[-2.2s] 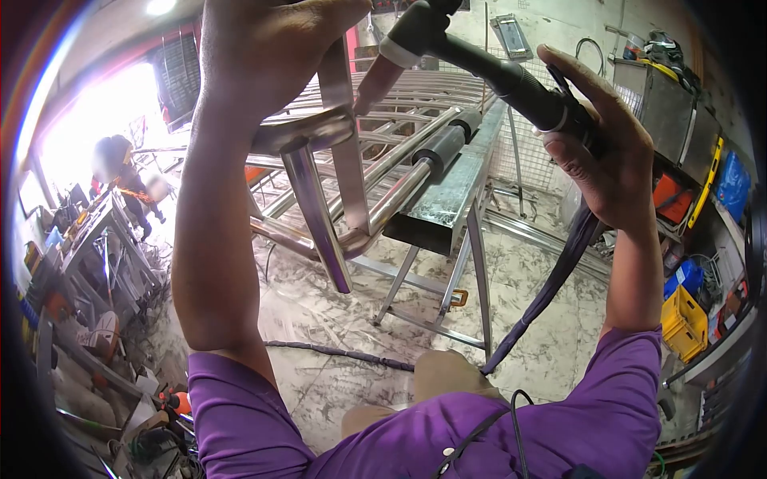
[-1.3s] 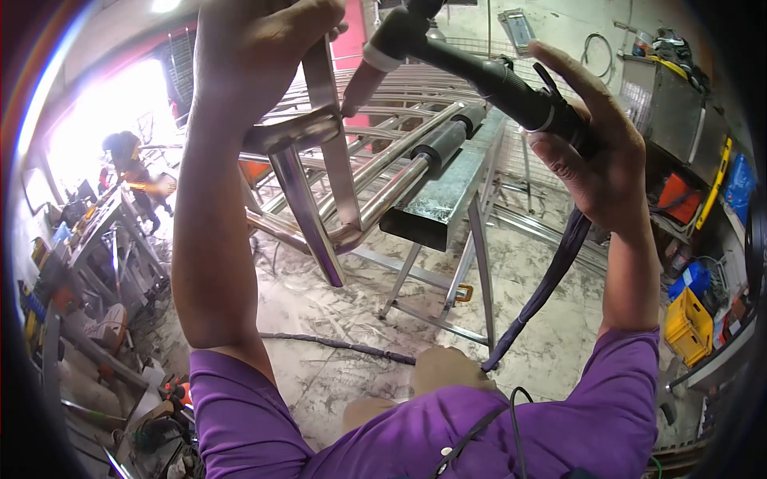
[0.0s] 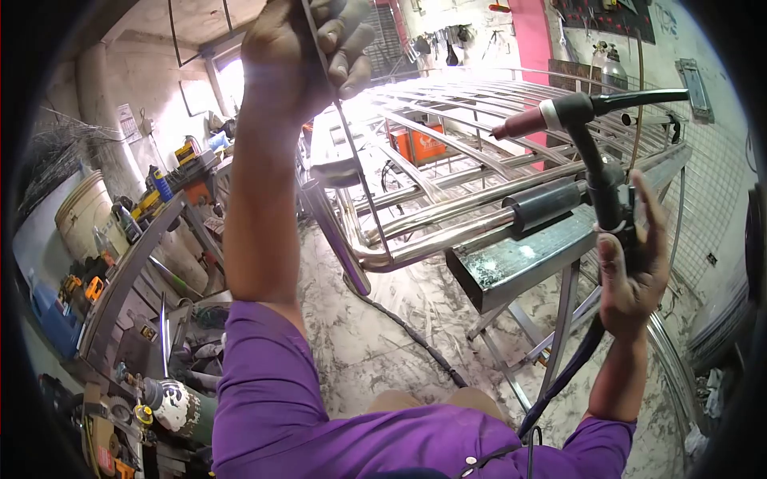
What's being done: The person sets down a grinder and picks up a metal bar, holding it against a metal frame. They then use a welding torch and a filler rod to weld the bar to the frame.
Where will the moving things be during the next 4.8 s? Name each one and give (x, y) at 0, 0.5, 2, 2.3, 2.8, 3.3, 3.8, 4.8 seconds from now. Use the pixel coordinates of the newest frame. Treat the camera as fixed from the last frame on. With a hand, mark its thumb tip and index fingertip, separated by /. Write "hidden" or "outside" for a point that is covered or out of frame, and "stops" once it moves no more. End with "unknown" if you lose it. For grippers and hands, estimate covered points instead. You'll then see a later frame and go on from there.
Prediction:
black TIG welding torch with pink nozzle: (598, 177) (582, 181) (457, 73) (445, 139) (446, 170) (434, 177) (429, 183) (434, 187)
flat steel bar: (343, 120) (348, 128) (285, 55) (295, 37) (321, 41) (318, 41) (319, 44) (320, 49)
left hand: outside/(313, 11) outside/(335, 10) (355, 41)/(256, 47) (360, 62)/(271, 68) (325, 10)/(277, 20) (325, 11)/(282, 18) (319, 16)/(281, 21) (322, 13)/(273, 31)
right hand: (604, 236)/(637, 178) (583, 222)/(595, 189) (496, 55)/(479, 71) (475, 115)/(461, 139) (478, 141)/(461, 172) (469, 145)/(450, 179) (465, 150)/(447, 185) (470, 155)/(452, 191)

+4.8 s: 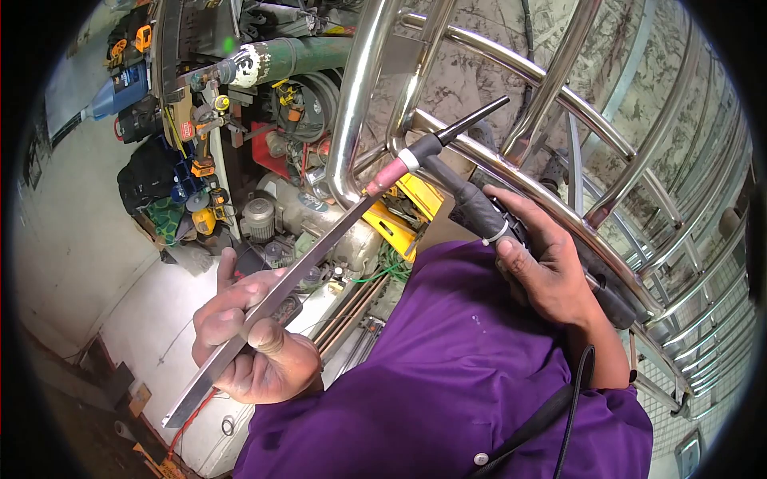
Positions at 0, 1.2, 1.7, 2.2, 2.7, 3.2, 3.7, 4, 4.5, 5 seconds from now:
black TIG welding torch with pink nozzle: (466, 196) (463, 194) (463, 196) (468, 190) (465, 193) (465, 196) (472, 186) (468, 186) (488, 178) (577, 271)
flat steel bar: (282, 291) (286, 284) (286, 286) (288, 282) (286, 281) (286, 285) (286, 279) (288, 277) (270, 300) (230, 339)
left hand: (264, 337)/(222, 298) (267, 332)/(226, 308) (270, 337)/(221, 297) (262, 328)/(228, 308) (268, 328)/(224, 299) (259, 330)/(219, 301) (262, 326)/(224, 304) (264, 325)/(222, 304) (272, 330)/(230, 306) (262, 343)/(232, 323)
right hand: (500, 241)/(491, 198) (503, 238)/(493, 196) (503, 242)/(496, 192) (504, 238)/(502, 182) (501, 242)/(497, 191) (508, 243)/(496, 195) (503, 238)/(512, 172) (503, 238)/(505, 177) (516, 231)/(523, 176) (549, 327)/(590, 282)

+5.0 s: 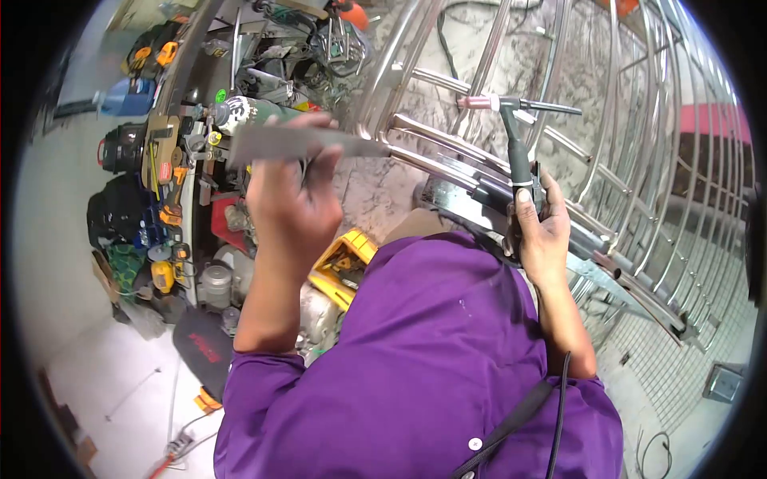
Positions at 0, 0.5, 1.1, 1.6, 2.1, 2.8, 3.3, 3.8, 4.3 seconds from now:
black TIG welding torch with pink nozzle: (518, 153) (502, 281) (493, 267) (464, 266) (416, 215) (374, 196) (361, 213) (448, 303) (494, 343)
thin filler rod: hidden hidden hidden hidden hidden hidden (270, 217) (311, 283) (391, 363)
left hand: (338, 142)/(320, 123) (377, 309)/(372, 304) (371, 321)/(368, 319) (343, 287)/(340, 288) (219, 198)/(224, 199) (215, 180)/(218, 185) (273, 209)/(277, 213) (341, 283)/(347, 279) (435, 376)/(437, 369)
right hand: (519, 192)/(532, 170) (499, 317)/(511, 291) (494, 284)/(503, 280) (470, 285)/(478, 274) (423, 239)/(435, 229) (370, 227)/(388, 213) (362, 236)/(374, 223) (444, 329)/(453, 321) (445, 369)/(465, 362)

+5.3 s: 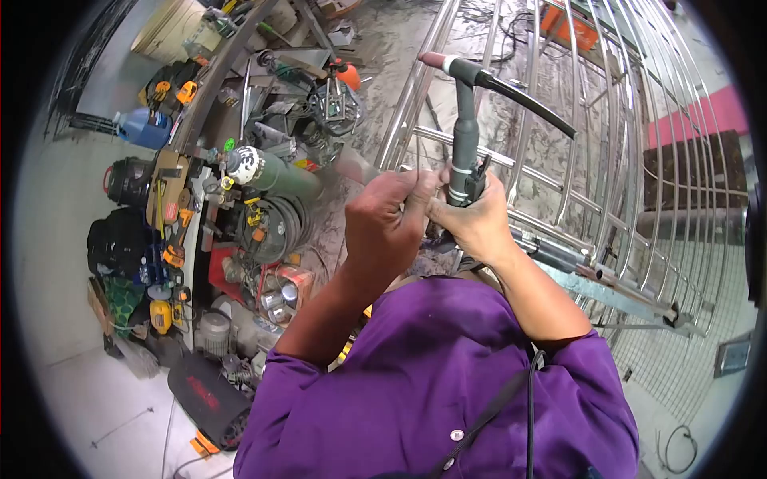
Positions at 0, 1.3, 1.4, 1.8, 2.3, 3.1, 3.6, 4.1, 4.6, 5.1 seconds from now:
black TIG welding torch with pink nozzle: (465, 134) (428, 122) (438, 135) (461, 181) (460, 187) (454, 183) (454, 183) (447, 188) stops
flat steel bar: (363, 174) (380, 173) (386, 168) (413, 149) (406, 156) stops
thin filler rod: (418, 170) (342, 172) (351, 169) (382, 153) (375, 161) (377, 163) (385, 162) (381, 162) (385, 158) (382, 164)
left hand: (429, 182)/(428, 176) (386, 163)/(374, 161) (388, 162)/(375, 158) (400, 161)/(389, 153) (377, 147)/(385, 181) (367, 130)/(376, 176) (373, 130)/(383, 174) (372, 128)/(376, 173) (378, 129)/(382, 174) (373, 133)/(378, 176)
right hand: (423, 202)/(443, 182) (435, 161)/(442, 142) (451, 167)/(457, 152) (480, 209)/(480, 191) (480, 215)/(479, 194) (476, 202)/(467, 183) (474, 205)/(469, 192) (473, 206)/(465, 191) (471, 201)/(456, 190) (471, 198)/(453, 192)

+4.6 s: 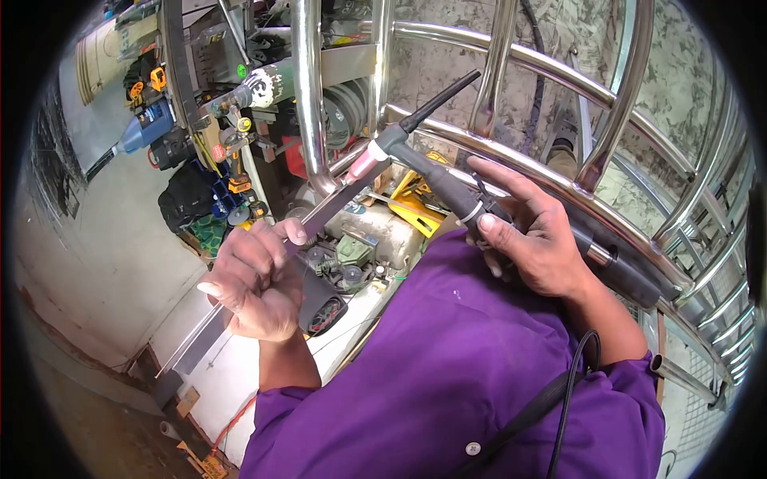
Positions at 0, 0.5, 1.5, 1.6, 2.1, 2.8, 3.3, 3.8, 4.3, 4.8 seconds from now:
black TIG welding torch with pink nozzle: (439, 178) (439, 178) (436, 184) (437, 184) (440, 170) (452, 166) (448, 171) (443, 186) stops
flat steel bar: (282, 253) (282, 253) (281, 255) (281, 254) (278, 259) (274, 264) stops
left hand: (196, 285)/(256, 293) (198, 289)/(257, 290) (210, 301)/(262, 294) (211, 302)/(262, 293) (220, 328)/(239, 283) (232, 289)/(234, 271) (233, 283)/(229, 277) (251, 266)/(245, 264) (236, 283)/(253, 265) (241, 278)/(251, 266)

